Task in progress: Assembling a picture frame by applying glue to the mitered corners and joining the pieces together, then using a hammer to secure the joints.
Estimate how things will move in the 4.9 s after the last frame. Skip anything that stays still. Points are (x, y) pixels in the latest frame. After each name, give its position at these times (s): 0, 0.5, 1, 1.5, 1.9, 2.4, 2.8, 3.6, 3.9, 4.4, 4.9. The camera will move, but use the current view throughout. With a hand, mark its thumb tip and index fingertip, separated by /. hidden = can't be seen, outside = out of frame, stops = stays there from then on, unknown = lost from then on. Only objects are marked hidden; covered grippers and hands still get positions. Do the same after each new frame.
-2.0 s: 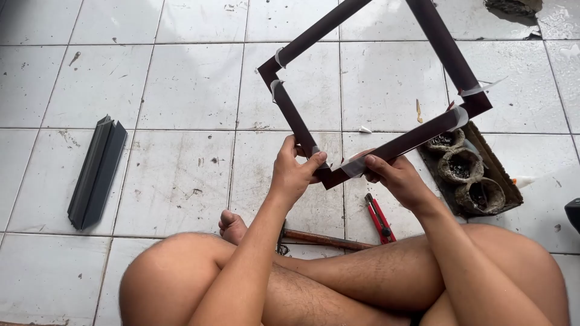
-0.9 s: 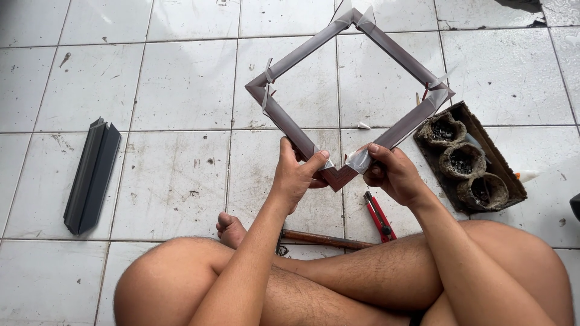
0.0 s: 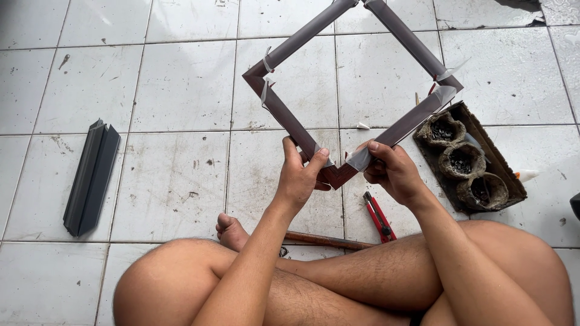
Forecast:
dark brown square picture frame: (351, 85) (354, 92) (354, 92) (353, 93) (353, 92) (369, 72) (361, 64) (260, 112) (259, 107) stops
small white glue bottle: hidden hidden hidden hidden hidden hidden hidden (362, 150) (340, 181) (336, 184) (335, 184)
left hand: (327, 148)/(309, 144) (343, 165)/(309, 153) (329, 149)/(310, 152) (331, 150)/(310, 150) (335, 158)/(309, 150) (298, 135)/(283, 133) (379, 172)/(364, 143) (233, 129)/(243, 122) (223, 129)/(244, 125) stops
right hand: (371, 146)/(356, 153) (366, 147)/(357, 154) (367, 148)/(357, 155) (368, 145)/(357, 154) (368, 145)/(356, 152) (368, 145)/(353, 149) (335, 170)/(337, 164) (348, 156)/(347, 154) (332, 192)/(331, 187) (327, 194)/(328, 189) (326, 193)/(328, 191)

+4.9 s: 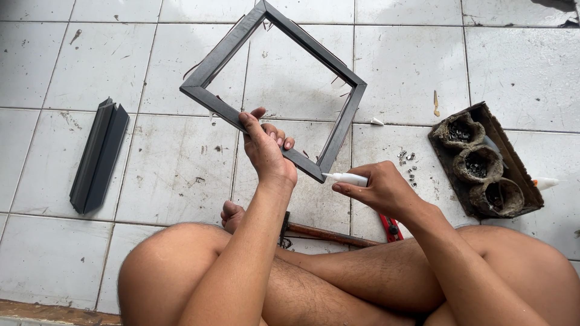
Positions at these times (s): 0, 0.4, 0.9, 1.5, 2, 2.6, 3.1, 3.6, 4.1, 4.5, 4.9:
dark brown square picture frame: (276, 90) (276, 90) (274, 87) (298, 78) (305, 77) (339, 62) (372, 75) (319, 72) (306, 66) (310, 64) (318, 77)
small white glue bottle: (349, 179) (351, 182) (374, 151) stops
left hand: (240, 113)/(263, 112) (239, 113)/(262, 112) (231, 113)/(255, 110) (239, 118)/(269, 116) (242, 118)/(274, 117) (354, 130)/(356, 129) (280, 102)/(264, 125) (240, 111)/(269, 115) (231, 113)/(259, 113) (230, 112)/(260, 112) (244, 119)/(270, 120)
right hand: (338, 188)/(340, 185) (341, 191)/(344, 189) (370, 155)/(371, 144) (326, 165)/(337, 156) (369, 148)/(355, 150) (327, 176)/(332, 164) (376, 153)/(356, 148) (379, 145)/(370, 152) (352, 172)/(327, 148) (331, 182)/(323, 174) (364, 148)/(353, 149)

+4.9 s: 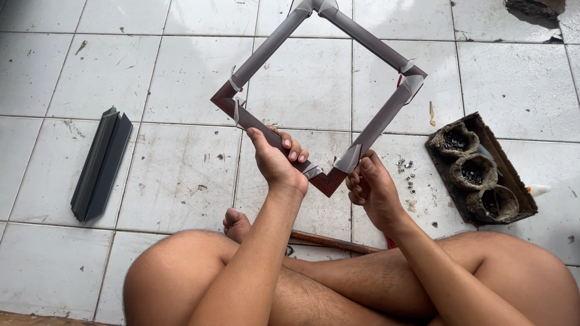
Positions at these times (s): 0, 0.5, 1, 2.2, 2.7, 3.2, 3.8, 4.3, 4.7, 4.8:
dark brown square picture frame: (320, 89) (336, 94) (391, 77) (365, 89) (325, 78) (372, 91) (381, 76) (413, 98) (423, 98) (427, 96)
left hand: (248, 129)/(274, 130) (258, 126)/(282, 133) (333, 141)/(343, 132) (344, 173)/(343, 161) (262, 114)/(284, 119) (319, 121)/(320, 124) (317, 121)/(313, 120) (326, 128)/(294, 102) (333, 170)/(349, 121) (331, 151)/(351, 129)
right hand: (364, 157)/(353, 157) (375, 149)/(356, 155) (396, 142)/(377, 138) (419, 131)/(398, 131) (372, 161)/(356, 145) (422, 130)/(406, 139) (413, 135)/(398, 147) (372, 173)/(364, 177) (378, 168)/(368, 174) (378, 170)/(368, 174)

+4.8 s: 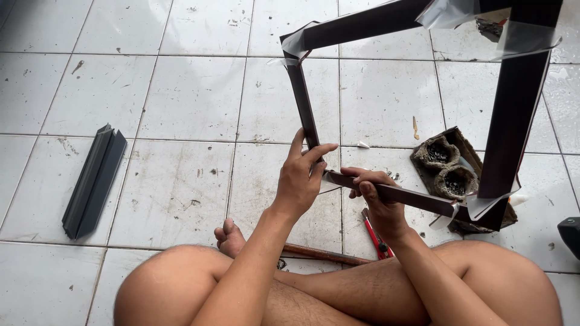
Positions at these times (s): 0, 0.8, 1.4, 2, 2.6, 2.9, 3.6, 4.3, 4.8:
dark brown square picture frame: (406, 113) (393, 135) (395, 167) (418, 179) (415, 184) (415, 184) (418, 184) (416, 176) (409, 165)
small white glue bottle: (361, 173) (361, 173) (361, 173) (362, 173) (357, 183) (355, 183) (354, 183) (364, 168) (360, 176)
left hand: (320, 164)/(338, 144) (329, 202)/(337, 150) (328, 182)/(327, 155) (329, 188)/(337, 163) (334, 189)/(341, 162) (336, 190)/(341, 163) (338, 189)/(341, 165) (331, 187)/(340, 162) (329, 184)/(332, 158)
right hand: (364, 182)/(356, 186) (351, 193)/(343, 196) (333, 203)/(329, 202) (355, 172)/(353, 167) (348, 192)/(348, 186) (344, 191)/(346, 186) (343, 192)/(346, 187) (358, 165)/(358, 164) (372, 190)/(373, 159)

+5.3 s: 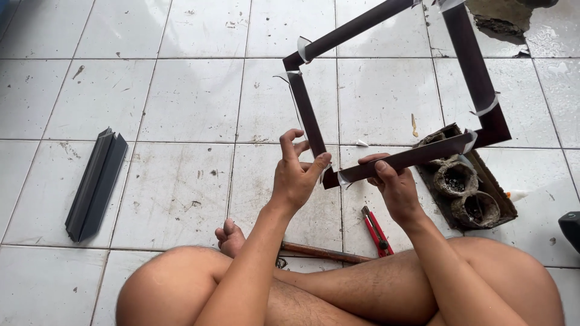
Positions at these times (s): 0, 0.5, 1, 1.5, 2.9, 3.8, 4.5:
dark brown square picture frame: (390, 91) (368, 99) (364, 99) (360, 97) (356, 83) (284, 106) (285, 107)
left hand: (328, 152)/(303, 132) (328, 157)/(322, 149) (328, 156)/(320, 150) (329, 155)/(321, 150) (371, 167)/(355, 170) (254, 144)/(266, 144) (255, 141)/(266, 143)
right hand: (379, 162)/(359, 161) (385, 155)/(366, 157) (382, 155)/(364, 158) (381, 153)/(363, 154) (343, 172)/(348, 170) (339, 187)/(341, 183) (334, 195)/(337, 191)

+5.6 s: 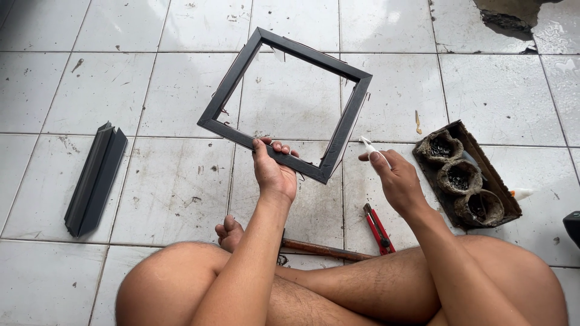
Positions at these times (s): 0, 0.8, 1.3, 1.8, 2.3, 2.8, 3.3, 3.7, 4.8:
dark brown square picture frame: (287, 103) (303, 107) (320, 112) (362, 72) (334, 88) (322, 102) (318, 112) (315, 112) (330, 104)
left hand: (254, 139)/(266, 140) (261, 141)/(275, 143) (272, 141)/(285, 146) (389, 162)/(384, 125) (267, 127)/(292, 137) (270, 134)/(288, 145) (265, 140)/(288, 148) (263, 140)/(287, 149) (264, 129)/(285, 144)
right hand: (372, 149)/(364, 154) (325, 182)/(361, 159) (335, 167)/(376, 154) (347, 171)/(349, 158) (363, 157)/(346, 157) (353, 161)/(340, 163) (352, 159)/(338, 162) (351, 159)/(334, 161) (368, 147)/(349, 142)

